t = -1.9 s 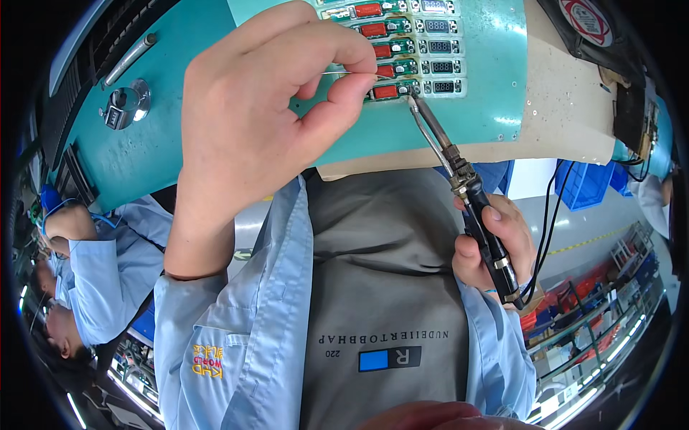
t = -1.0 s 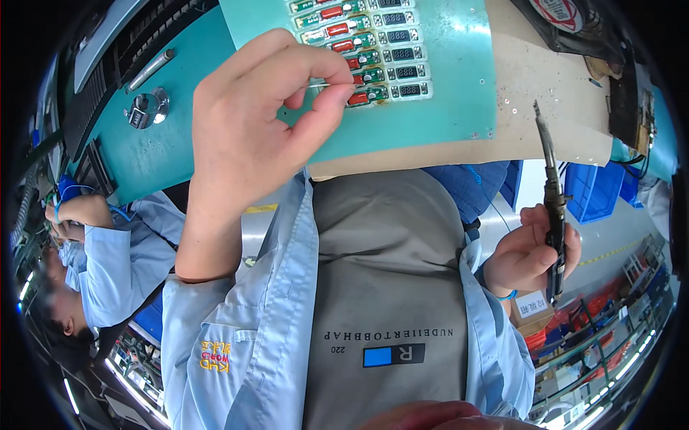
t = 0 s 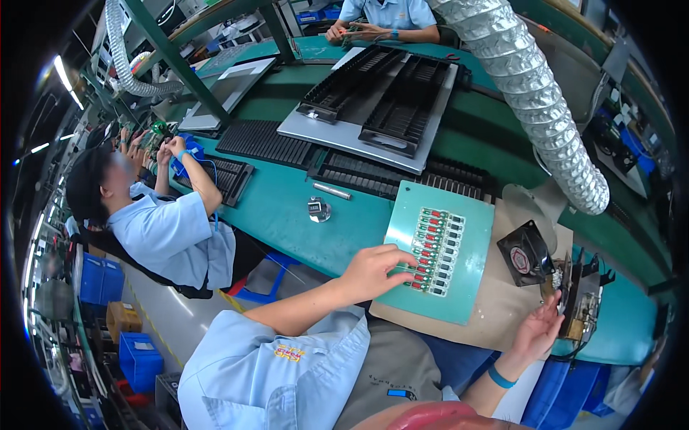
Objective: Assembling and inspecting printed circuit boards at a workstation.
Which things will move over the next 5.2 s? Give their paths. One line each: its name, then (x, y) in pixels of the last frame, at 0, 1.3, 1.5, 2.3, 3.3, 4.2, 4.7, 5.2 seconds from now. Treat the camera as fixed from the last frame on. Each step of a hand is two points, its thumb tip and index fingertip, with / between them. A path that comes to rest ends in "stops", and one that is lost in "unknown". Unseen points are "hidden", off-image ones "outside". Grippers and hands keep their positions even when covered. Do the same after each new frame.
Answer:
green fixture with hinged orange lid: (436, 253) (436, 253) (436, 253) (436, 253) (436, 253) (436, 253) (432, 252) (427, 240)
left hand: (409, 275)/(413, 267) (390, 269)/(402, 267) (384, 264)/(396, 264) (387, 257)/(399, 261) (390, 250)/(396, 232) (393, 252)/(393, 229) (392, 254)/(395, 226) (355, 268)/(369, 237)
right hand: (560, 317)/(559, 298) (506, 321)/(506, 308) (505, 320)/(505, 309) (504, 318)/(500, 309) (477, 308)/(481, 295) (475, 296)/(481, 281) (467, 293)/(476, 277) (462, 289)/(491, 261)

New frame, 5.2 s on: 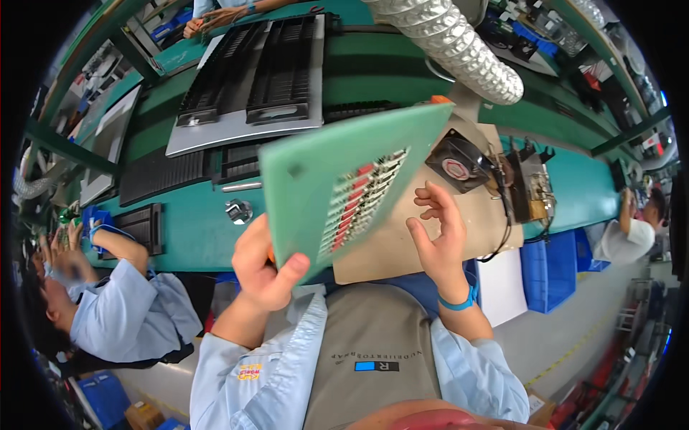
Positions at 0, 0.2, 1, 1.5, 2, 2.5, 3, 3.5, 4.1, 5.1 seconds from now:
green fixture with hinged orange lid: (355, 193) (386, 223) (354, 194) (353, 192) (354, 196) (357, 195) (355, 191) (359, 189) (354, 202) (355, 195)
thin solder wire: hidden hidden (372, 273) (366, 269) (368, 258) (342, 252) (354, 248) (381, 247) (297, 269) (290, 207)
left hand: (299, 256)/(297, 218) (331, 270)/(337, 235) (358, 237)/(375, 228) (351, 245)/(359, 235) (343, 234)/(347, 224) (326, 248)/(322, 237) (329, 239)/(329, 239) (357, 239)/(352, 229) (339, 166)/(331, 154) (313, 75)/(309, 75)
right hand: (410, 221)/(426, 183) (480, 229)/(454, 183) (416, 189)/(409, 166) (418, 199)/(419, 186) (399, 240)/(399, 228) (399, 244)/(399, 230) (403, 239)/(404, 229) (415, 228)/(415, 211) (424, 225)/(426, 206) (418, 226)/(417, 209)

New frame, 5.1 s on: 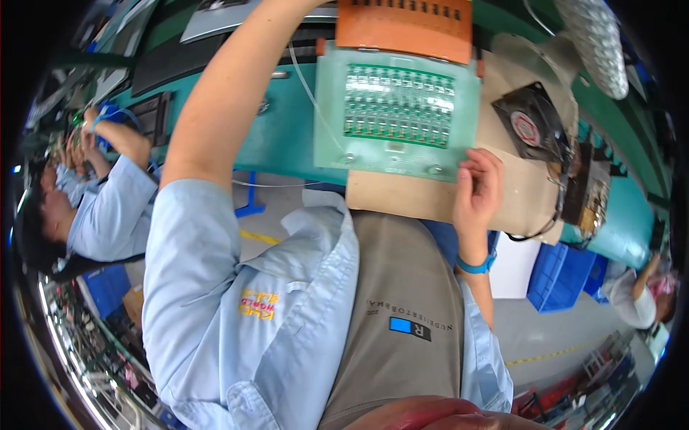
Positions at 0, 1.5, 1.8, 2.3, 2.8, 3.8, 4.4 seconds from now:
green fixture with hinged orange lid: (398, 111) (425, 114) stops
green circuit board panel: (398, 105) (398, 105) (398, 105) (398, 105) (399, 103) (408, 99) (335, 17)
thin solder wire: (315, 105) (410, 141) (416, 136) (421, 124) (419, 124) (424, 105) (394, 126)
left hand: outside (390, 141)/(424, 85) (383, 136)/(426, 80) (388, 130)/(439, 71) (384, 134)/(433, 81) (390, 123)/(433, 57) outside

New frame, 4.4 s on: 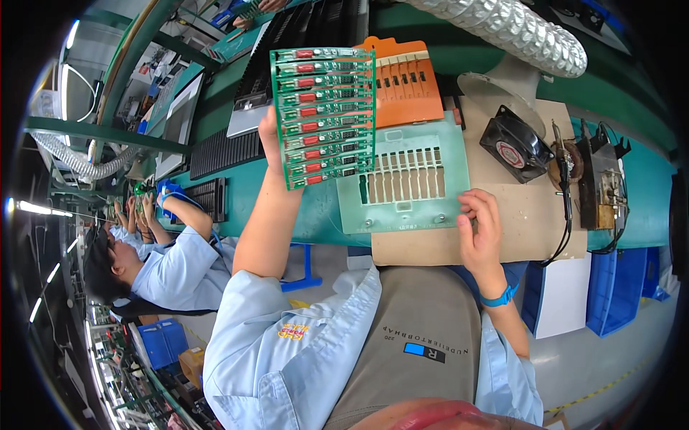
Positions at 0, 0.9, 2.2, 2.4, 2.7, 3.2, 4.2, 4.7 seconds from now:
green circuit board panel: (325, 116) (360, 151) (371, 145) (369, 146) (374, 161) (353, 166) (262, 171) (248, 101)
thin solder wire: (393, 190) (344, 237) (352, 241) (347, 240) hidden hidden hidden hidden
left hand: (264, 116)/(317, 79) (303, 125)/(344, 102) (320, 119)/(374, 102) (322, 120)/(379, 101) (310, 131)/(346, 114) (292, 140)/(332, 123) (212, 163)/(232, 144) (213, 89)/(216, 94)

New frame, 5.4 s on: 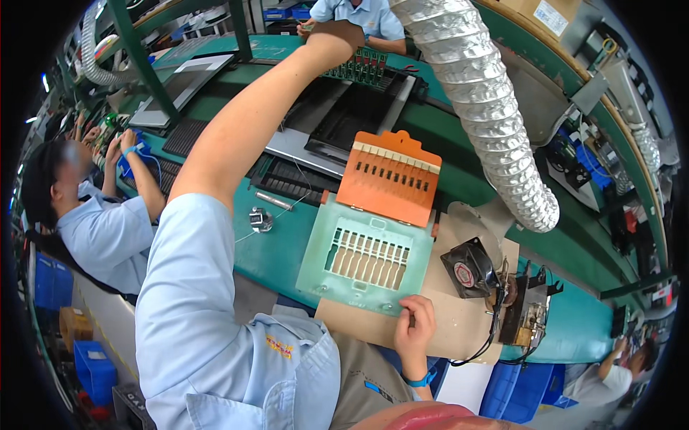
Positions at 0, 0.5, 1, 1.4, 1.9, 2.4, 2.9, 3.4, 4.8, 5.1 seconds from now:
green circuit board panel: (355, 64) (378, 80) (381, 78) (380, 80) (392, 81) (392, 81) (382, 81) (369, 82) stops
thin solder wire: (305, 183) (305, 180) (303, 183) (300, 185) (316, 188) (319, 190) (292, 209) (287, 210) (337, 298) (329, 291)
left hand: (356, 46)/(353, 46) (374, 57)/(377, 53) (409, 72)/(419, 70) (441, 81)/(451, 79) (378, 61)/(378, 60) (376, 56)/(382, 56) (393, 88)/(391, 91) (423, 288)/(438, 274) (294, 288)/(311, 237) (266, 233)/(270, 193)
right hand: (405, 314)/(403, 304) (403, 317)/(401, 306) (404, 315)/(401, 306) (401, 316)/(398, 307) (410, 318)/(406, 308) (411, 316)/(406, 307) (412, 312)/(408, 304) (410, 313)/(406, 307) (350, 336)/(345, 324) (347, 334)/(343, 327)

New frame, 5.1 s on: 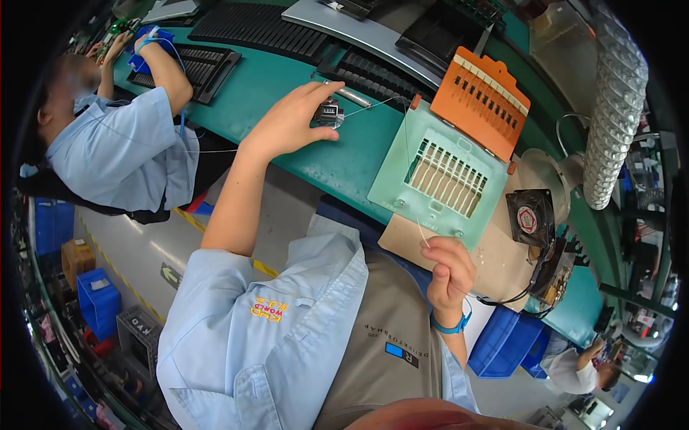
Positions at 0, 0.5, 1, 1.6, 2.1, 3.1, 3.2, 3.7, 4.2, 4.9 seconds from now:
thin solder wire: (415, 210) (420, 207) (414, 214) (382, 202) (380, 204) (391, 112) (396, 109) (387, 108) (322, 207) (310, 191)
left hand: (329, 132)/(343, 86) (326, 131)/(335, 89) (328, 129)/(334, 90) (328, 127)/(332, 91) (318, 135)/(316, 110) (307, 153)/(304, 145) (304, 157)/(302, 147) (282, 166)/(286, 156) (271, 194)/(280, 193) (368, 258)/(375, 260)
right hand: (432, 262)/(421, 252) (430, 285)/(420, 273) (419, 292)/(414, 274) (386, 278)/(386, 271) (407, 272)/(401, 264) (459, 244)/(442, 242) (467, 245)/(450, 242) (482, 247)/(466, 240) (514, 296)/(503, 289) (455, 301)/(461, 277)

